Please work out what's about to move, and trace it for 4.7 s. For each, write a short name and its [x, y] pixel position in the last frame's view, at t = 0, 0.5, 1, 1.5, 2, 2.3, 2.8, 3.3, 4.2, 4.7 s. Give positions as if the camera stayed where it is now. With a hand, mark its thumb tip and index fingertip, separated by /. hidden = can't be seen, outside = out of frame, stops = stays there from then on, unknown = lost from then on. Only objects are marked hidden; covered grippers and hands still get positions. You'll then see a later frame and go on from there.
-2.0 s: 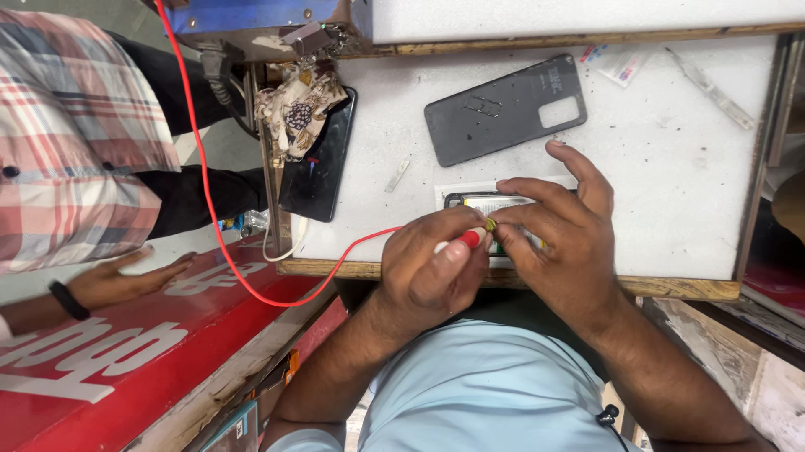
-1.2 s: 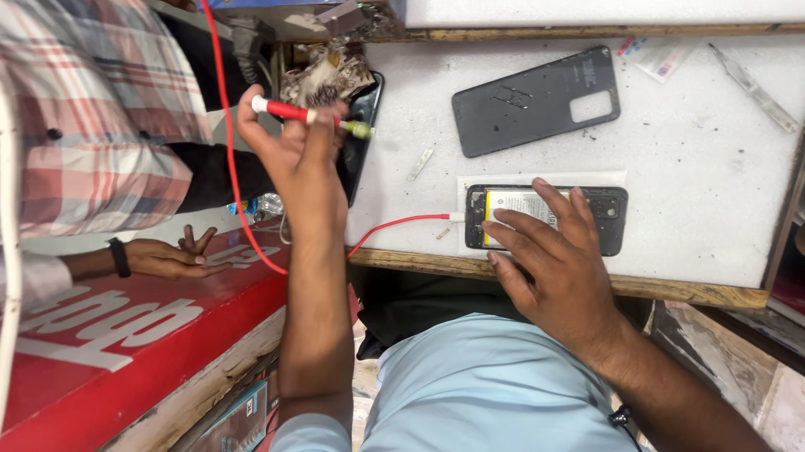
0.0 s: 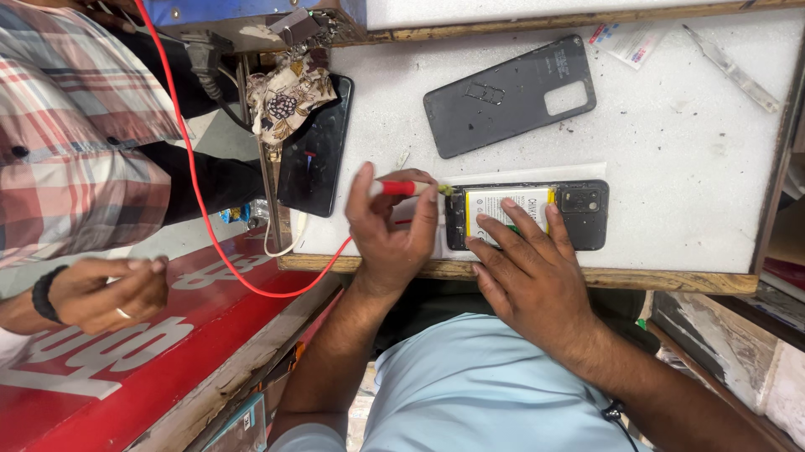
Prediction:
red and white precision screwdriver: [409, 188] [387, 177] [421, 207] [416, 221] [440, 233] [439, 238] [450, 254] [445, 260] [416, 212] [420, 206]
left hand: [429, 190]/[371, 163] [395, 186]/[332, 136] [436, 220]/[372, 167] [442, 232]/[368, 186] [468, 243]/[417, 211] [466, 248]/[413, 218] [474, 260]/[429, 239] [478, 263]/[412, 253] [441, 206]/[387, 205] [450, 200]/[406, 192]
right hand: [477, 273]/[473, 242] [533, 222]/[529, 211] [484, 233]/[489, 227] [491, 238]/[492, 233] [489, 248]/[493, 244] [490, 247]/[494, 241] [490, 252]/[496, 245] [492, 252]/[502, 254] [490, 266]/[486, 258] [470, 290]/[471, 285]

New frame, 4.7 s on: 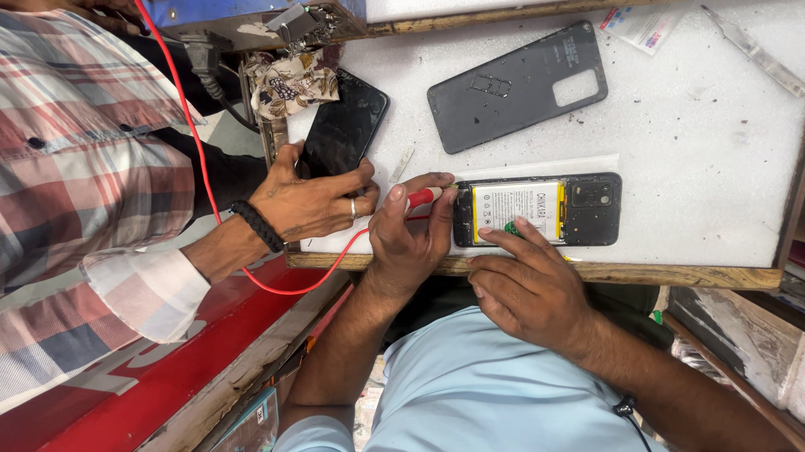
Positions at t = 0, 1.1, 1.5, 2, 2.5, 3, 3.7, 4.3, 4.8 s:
red and white precision screwdriver: [423, 197] hidden hidden hidden [418, 199] [483, 263] [498, 275] [405, 238] [421, 220]
left hand: [455, 191]/[407, 183] [462, 200]/[485, 167] [458, 209]/[482, 171] [456, 204]/[486, 173] [437, 198]/[402, 168] [499, 272]/[462, 241] [527, 277]/[491, 262] [432, 233]/[380, 224] [446, 216]/[403, 205]
right hand: [477, 283]/[478, 278] outside [599, 171]/[600, 161] [583, 127]/[587, 112] [616, 115]/[633, 113] [534, 250]/[546, 237] [529, 256]/[545, 249] [580, 226]/[581, 221] [664, 199]/[663, 196]

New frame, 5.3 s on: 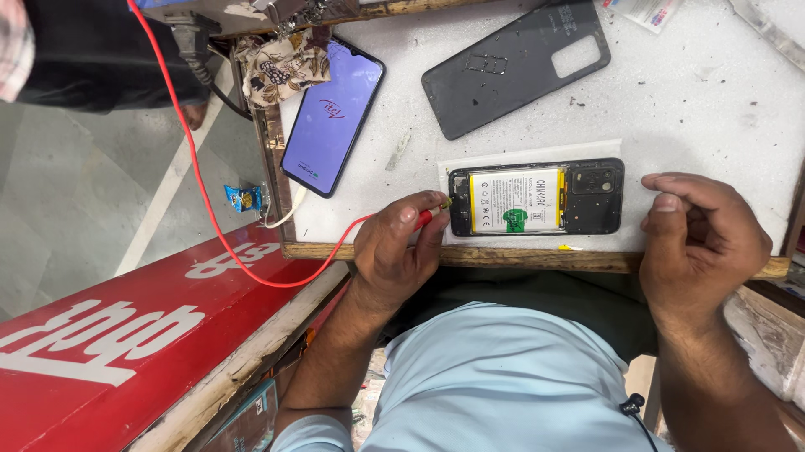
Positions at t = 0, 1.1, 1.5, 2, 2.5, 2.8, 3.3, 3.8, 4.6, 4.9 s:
red and white precision screwdriver: [425, 217] hidden hidden hidden [459, 275] [491, 261] stops
left hand: [447, 214]/[409, 206] [439, 225]/[454, 195] [433, 220]/[446, 192] [442, 227]/[452, 210] [485, 281]/[419, 265] [515, 271]/[463, 258] [520, 268]/[469, 259] [519, 268]/[462, 259] [523, 272]/[467, 265] [522, 271]/[467, 266]
right hand: [671, 189]/[664, 182] [508, 114]/[494, 92] [517, 97]/[510, 65] [591, 175]/[581, 192] [573, 228]/[548, 254] [568, 224]/[542, 254] [564, 220]/[539, 250] [558, 220]/[534, 246] [563, 218]/[535, 241] [560, 217]/[528, 234]

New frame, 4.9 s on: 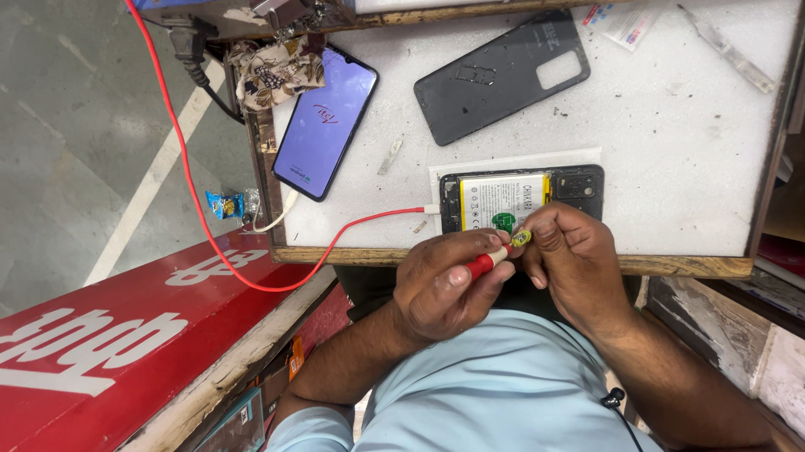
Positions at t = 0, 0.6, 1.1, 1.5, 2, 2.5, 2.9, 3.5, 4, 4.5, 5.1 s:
red and white precision screwdriver: [485, 262] [403, 251] [395, 219] [394, 212] [395, 219] [396, 219] [394, 221] [451, 256] [437, 233] [433, 234] [443, 234]
left hand: [514, 270]/[466, 263] [427, 247]/[380, 243] [408, 221]/[356, 190] [406, 214]/[357, 180] [408, 221]/[361, 191] [410, 219]/[362, 191] [408, 221]/[358, 194] [469, 270]/[460, 262] [453, 254]/[462, 248] stops
right hand: [548, 220]/[517, 236] [517, 264]/[516, 264] [462, 278]/[459, 238] [458, 272]/[457, 232] [459, 272]/[459, 234] [459, 275]/[458, 233] [461, 274]/[462, 235] [465, 268]/[466, 230] [464, 274]/[463, 232] [465, 276]/[464, 235] [473, 270]/[484, 222]

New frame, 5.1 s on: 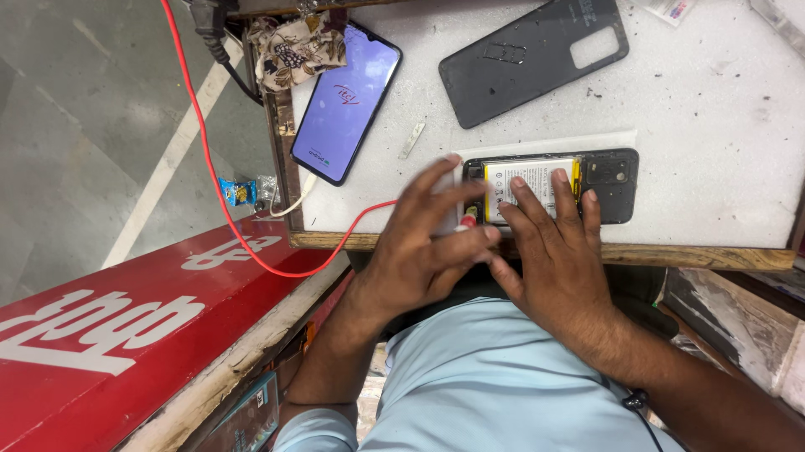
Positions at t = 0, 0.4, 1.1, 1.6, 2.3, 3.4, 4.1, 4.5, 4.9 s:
red and white precision screwdriver: [468, 221] [461, 221] [464, 41] [496, 29] [523, 94] [557, 120] [596, 142] [626, 174] [642, 171]
left hand: [479, 241]/[487, 232] [489, 240]/[490, 230] [479, 63]/outside [506, 50]/outside [539, 110]/[505, 41] [586, 131]/[543, 57] [620, 156]/[614, 103] [611, 189]/[666, 181] [629, 193]/[687, 168]
right hand: [494, 261]/[508, 212] [493, 260]/[505, 210] [749, 192]/[725, 199] [702, 172]/[703, 166] [655, 185]/[659, 165] [632, 195]/[643, 169] stops

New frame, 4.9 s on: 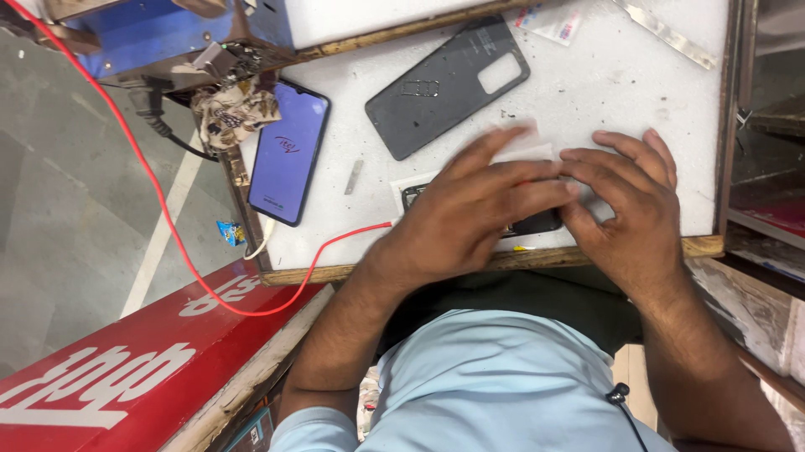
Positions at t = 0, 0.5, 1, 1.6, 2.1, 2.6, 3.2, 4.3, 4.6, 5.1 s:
red and white precision screwdriver: [526, 185] [519, 175] [508, 178] [291, 122] [74, 67] [438, 200] [491, 195] [436, 203] [450, 223] [493, 227]
left hand: [524, 204]/[556, 179] [525, 192]/[557, 165] [512, 195]/[555, 168] [452, 171]/[449, 154] [92, 70]/[38, 78] [435, 203]/[399, 178] [487, 188]/[461, 168] [443, 208]/[400, 177] [462, 226]/[418, 199] [512, 234]/[478, 209]
right hand: [557, 196]/[561, 169] [554, 190]/[561, 169] [553, 191]/[557, 173] [550, 187]/[554, 165] [550, 189]/[551, 167] [551, 204]/[556, 175] [549, 224]/[560, 197] [560, 203]/[567, 197] [542, 221]/[563, 209] [542, 224]/[559, 216]

